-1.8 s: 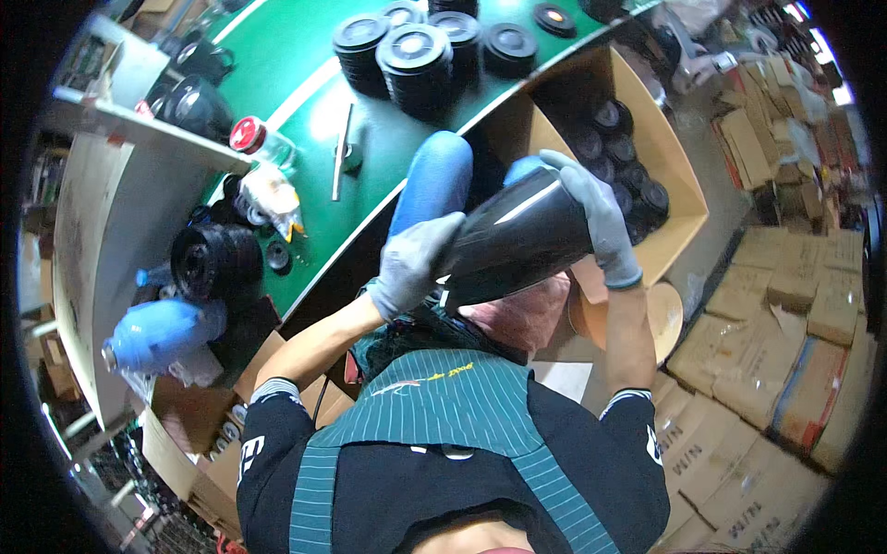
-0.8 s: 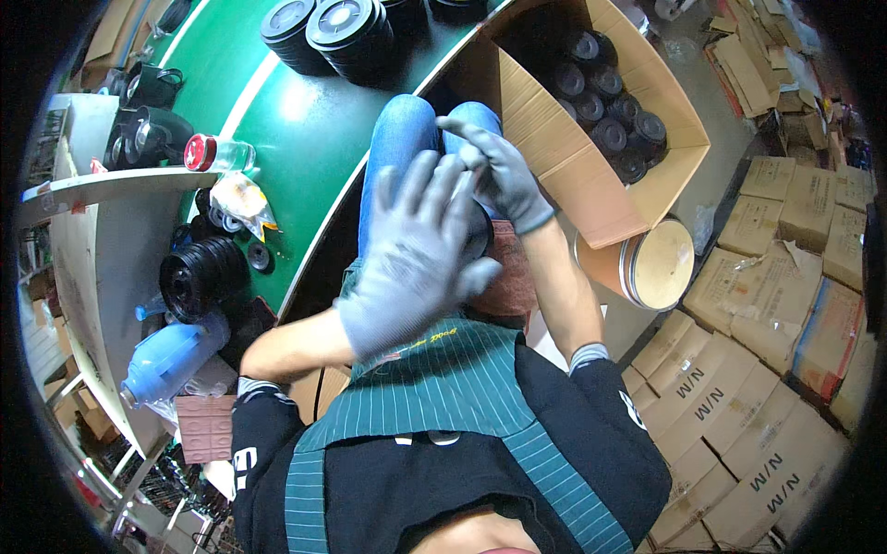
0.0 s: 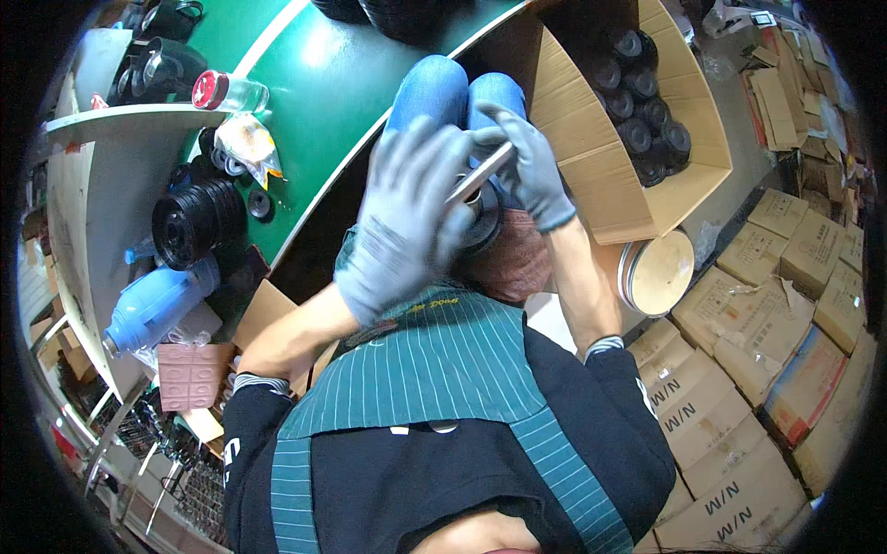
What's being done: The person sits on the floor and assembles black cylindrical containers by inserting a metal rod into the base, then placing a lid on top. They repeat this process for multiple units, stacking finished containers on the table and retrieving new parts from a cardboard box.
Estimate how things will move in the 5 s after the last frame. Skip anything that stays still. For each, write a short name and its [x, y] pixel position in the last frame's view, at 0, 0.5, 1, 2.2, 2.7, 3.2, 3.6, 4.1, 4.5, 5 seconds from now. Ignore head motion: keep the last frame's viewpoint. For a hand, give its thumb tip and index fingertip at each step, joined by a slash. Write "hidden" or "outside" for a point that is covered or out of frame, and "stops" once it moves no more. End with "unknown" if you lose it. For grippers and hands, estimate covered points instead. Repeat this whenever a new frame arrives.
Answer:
black thermos jug: [471, 249] [471, 249] [471, 249] [280, 13] outside outside outside outside outside hidden
black thermos jug: [169, 19] [169, 19] [169, 19] [169, 19] [169, 19] [165, 16] outside [311, 102] [348, 165] [343, 170]
metal T-handle wrench: [468, 187] [459, 193] [467, 197] [301, 98] stops
round black base lid: [478, 217] [447, 226] [450, 219] hidden hidden hidden hidden hidden hidden hidden
left hand: [459, 209]/[460, 139] [488, 124]/[516, 113] [522, 130]/[532, 139] [277, 81]/[217, 64] outside [163, 15]/[163, 16] outside [283, 182]/[301, 144] [333, 215]/[331, 177] [327, 205]/[332, 183]
right hand: [506, 117]/[480, 103] [476, 314]/[471, 309] [412, 331]/[403, 300] [495, 99]/[439, 92] [479, 148]/[425, 171] [477, 143]/[423, 172] [443, 150]/[409, 157] [367, 165]/[354, 137] [398, 242]/[403, 204] [395, 236]/[393, 196]

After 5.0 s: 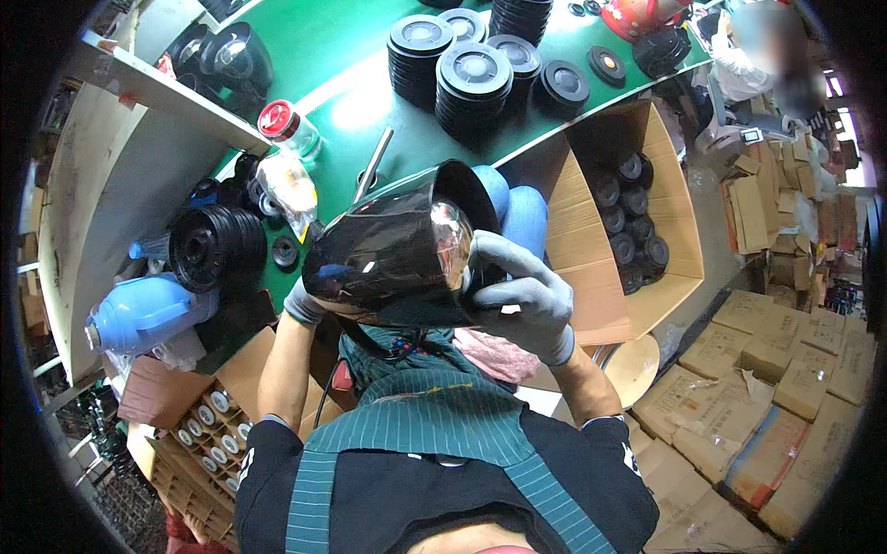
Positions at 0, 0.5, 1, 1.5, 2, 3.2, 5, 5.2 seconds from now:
black thermos jug: [399, 249] [423, 228] [465, 276] [468, 272] [474, 250] [373, 208] [458, 265] [424, 251]
round black base lid: [474, 69] [474, 69] [474, 69] [474, 69] [474, 69] [474, 68] [543, 254] [517, 255]
left hand: [361, 273]/[368, 253] [342, 234]/[352, 205] [427, 250]/[447, 203] [437, 246]/[461, 196] [444, 215]/[456, 177] [377, 217]/[386, 203] [385, 246]/[393, 204] [319, 223]/[379, 213]
right hand: [463, 325]/[479, 294] [509, 242]/[495, 219] [487, 271]/[482, 247] [481, 268]/[480, 238] [487, 259]/[489, 225] [471, 96]/[491, 63] [571, 248]/[536, 192] [502, 302]/[522, 245]

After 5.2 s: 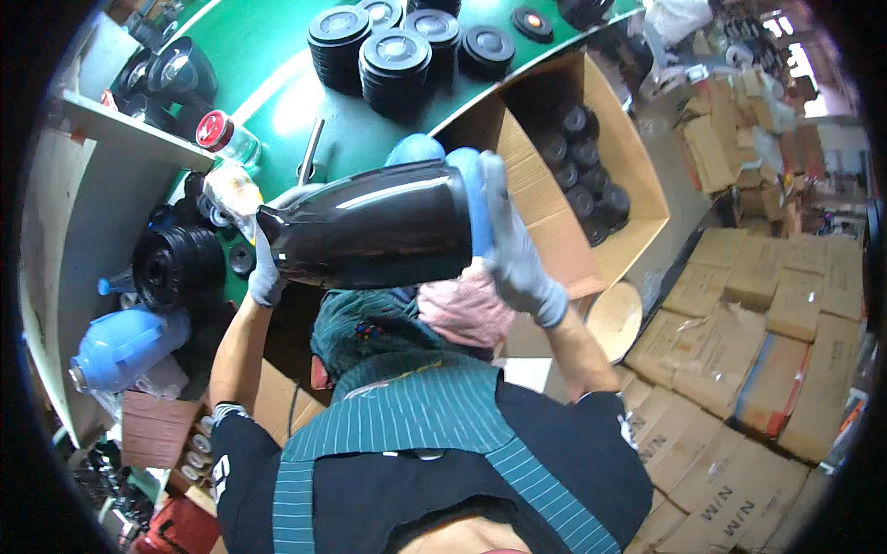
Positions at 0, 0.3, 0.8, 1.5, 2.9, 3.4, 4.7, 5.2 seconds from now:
black thermos jug: [371, 224] [406, 241] [407, 232] [423, 295] [421, 310] stops
metal T-handle wrench: [309, 159] [309, 159] [309, 159] [312, 160] [456, 264] [445, 291] [439, 219] [450, 260]
round black base lid: [466, 215] [485, 230] [527, 239] [468, 255] [439, 217] [454, 245] [483, 267] [497, 295]
left hand: [266, 211]/[324, 196] [344, 242]/[357, 196] [287, 204]/[357, 194] [317, 174]/[302, 146] [520, 195]/[537, 200] [444, 138]/[446, 117] [456, 256]/[412, 248] [436, 233]/[411, 246]
right hand: [454, 260]/[458, 195] [491, 210]/[471, 174] [537, 215]/[501, 168] [446, 272]/[441, 201] [428, 373]/[445, 365] [522, 171]/[449, 156] [470, 151]/[432, 155] [540, 249]/[527, 277]

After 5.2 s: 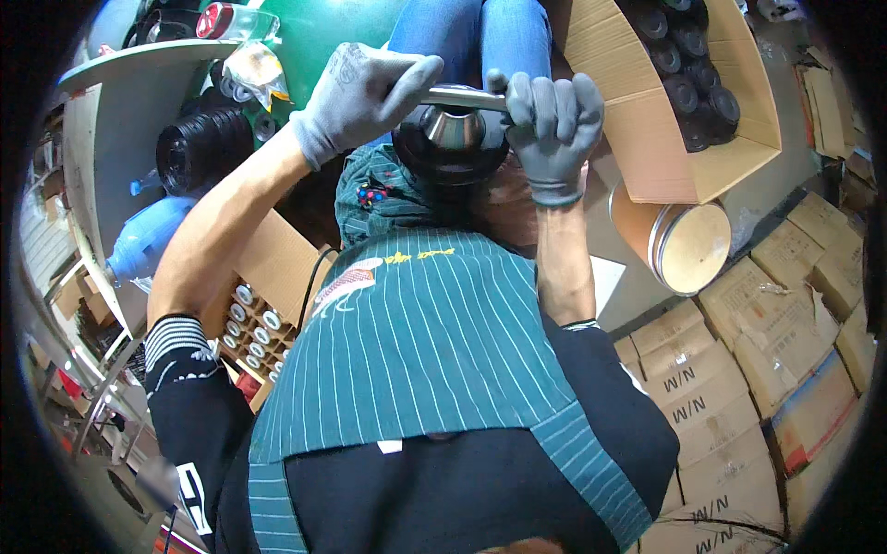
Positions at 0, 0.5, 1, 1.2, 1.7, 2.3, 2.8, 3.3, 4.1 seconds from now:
black thermos jug: [441, 180] [441, 180] [453, 185] [448, 180] [409, 58] hidden hidden hidden hidden
black thermos jug: outside outside outside outside outside outside outside outside [320, 98]
metal T-handle wrench: [457, 108] [470, 112] [322, 15] [325, 33] [311, 24] stops
round black base lid: [450, 141] [451, 137] [461, 132] [447, 170] hidden hidden hidden hidden hidden
left hand: [437, 73]/[414, 93] [485, 48]/[486, 68] [325, 42]/[326, 24] [326, 52]/[310, 42] [349, 94]/[311, 60] unknown
right hand: [592, 105]/[574, 144] [536, 175]/[539, 220] [445, 203]/[500, 99] [435, 249]/[498, 136] [538, 45]/[523, 30] [555, 36]/[488, 32] [549, 34]/[486, 31] outside [333, 143]/[280, 111]

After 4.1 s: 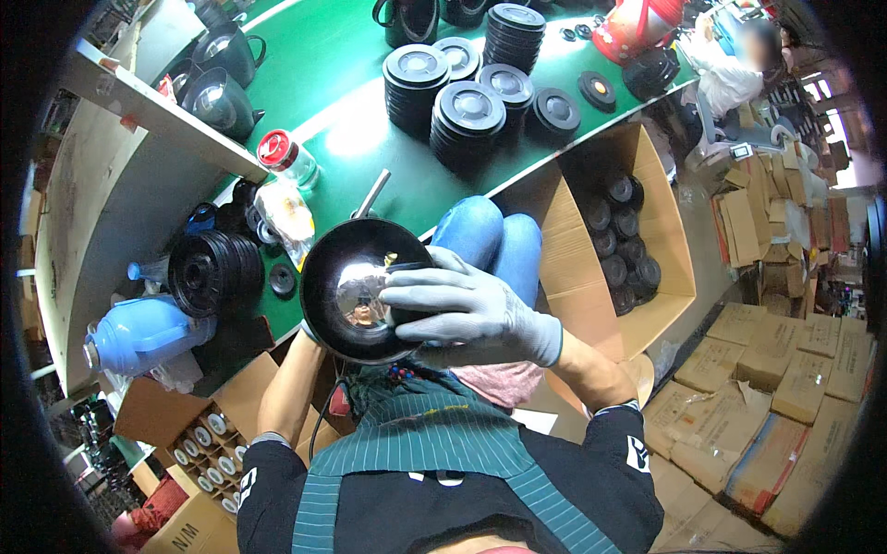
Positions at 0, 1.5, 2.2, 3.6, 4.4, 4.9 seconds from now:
black thermos jug: [366, 288] [415, 267] [424, 282] [433, 292] [460, 332] [443, 355]
metal T-handle wrench: [370, 201] [370, 201] [370, 201] [370, 201] [387, 205] [543, 282]
round black base lid: [468, 108] [490, 253] [502, 277] [535, 303] [492, 298] [508, 318]
left hand: [363, 287]/[376, 265] [333, 240]/[372, 244] [376, 273]/[382, 240] [320, 260]/[394, 248] [381, 216]/[374, 185] [508, 307]/[534, 257]
right hand: [425, 357]/[400, 331] [488, 284]/[494, 209] [512, 244]/[474, 246] [556, 307]/[540, 247] [507, 320]/[524, 256] [562, 254]/[540, 231]

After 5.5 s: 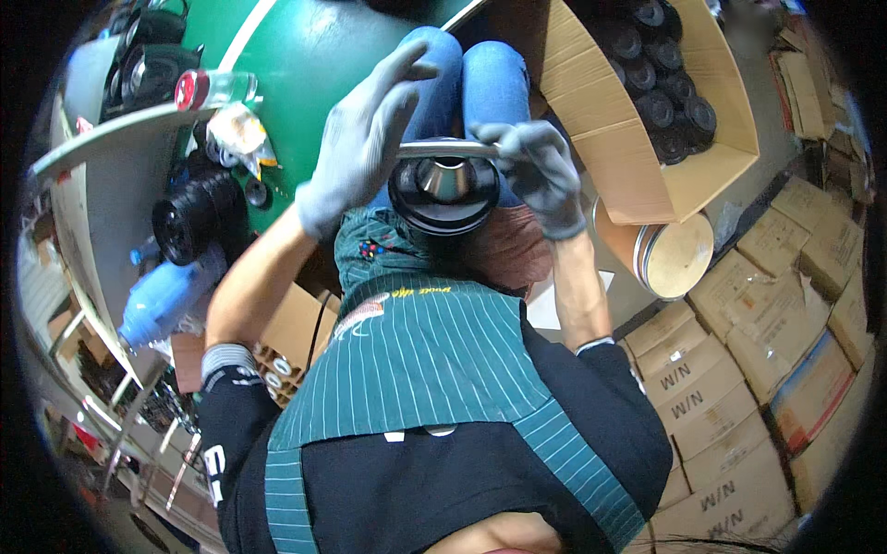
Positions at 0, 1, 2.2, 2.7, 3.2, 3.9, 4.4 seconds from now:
black thermos jug: [441, 233] [441, 233] [441, 233] [441, 233] [455, 234] [366, 72] outside
metal T-handle wrench: [443, 157] [455, 163] [438, 150] [436, 203] [319, 73] [316, 67] [314, 62]
round black base lid: [443, 194] [419, 166] [459, 198] [426, 228] [444, 197] hidden hidden
left hand: [409, 88]/[420, 45] [594, 107]/[606, 145] [448, 189]/[398, 202] [426, 140]/[403, 146] [321, 103]/[318, 92] [319, 145]/[262, 99] outside
right hand: [546, 146]/[515, 136] [356, 290]/[368, 277] [476, 64]/[462, 77] [518, 271]/[494, 262] [446, 259]/[461, 172] [474, 23]/[420, 14] [644, 146]/[613, 113]

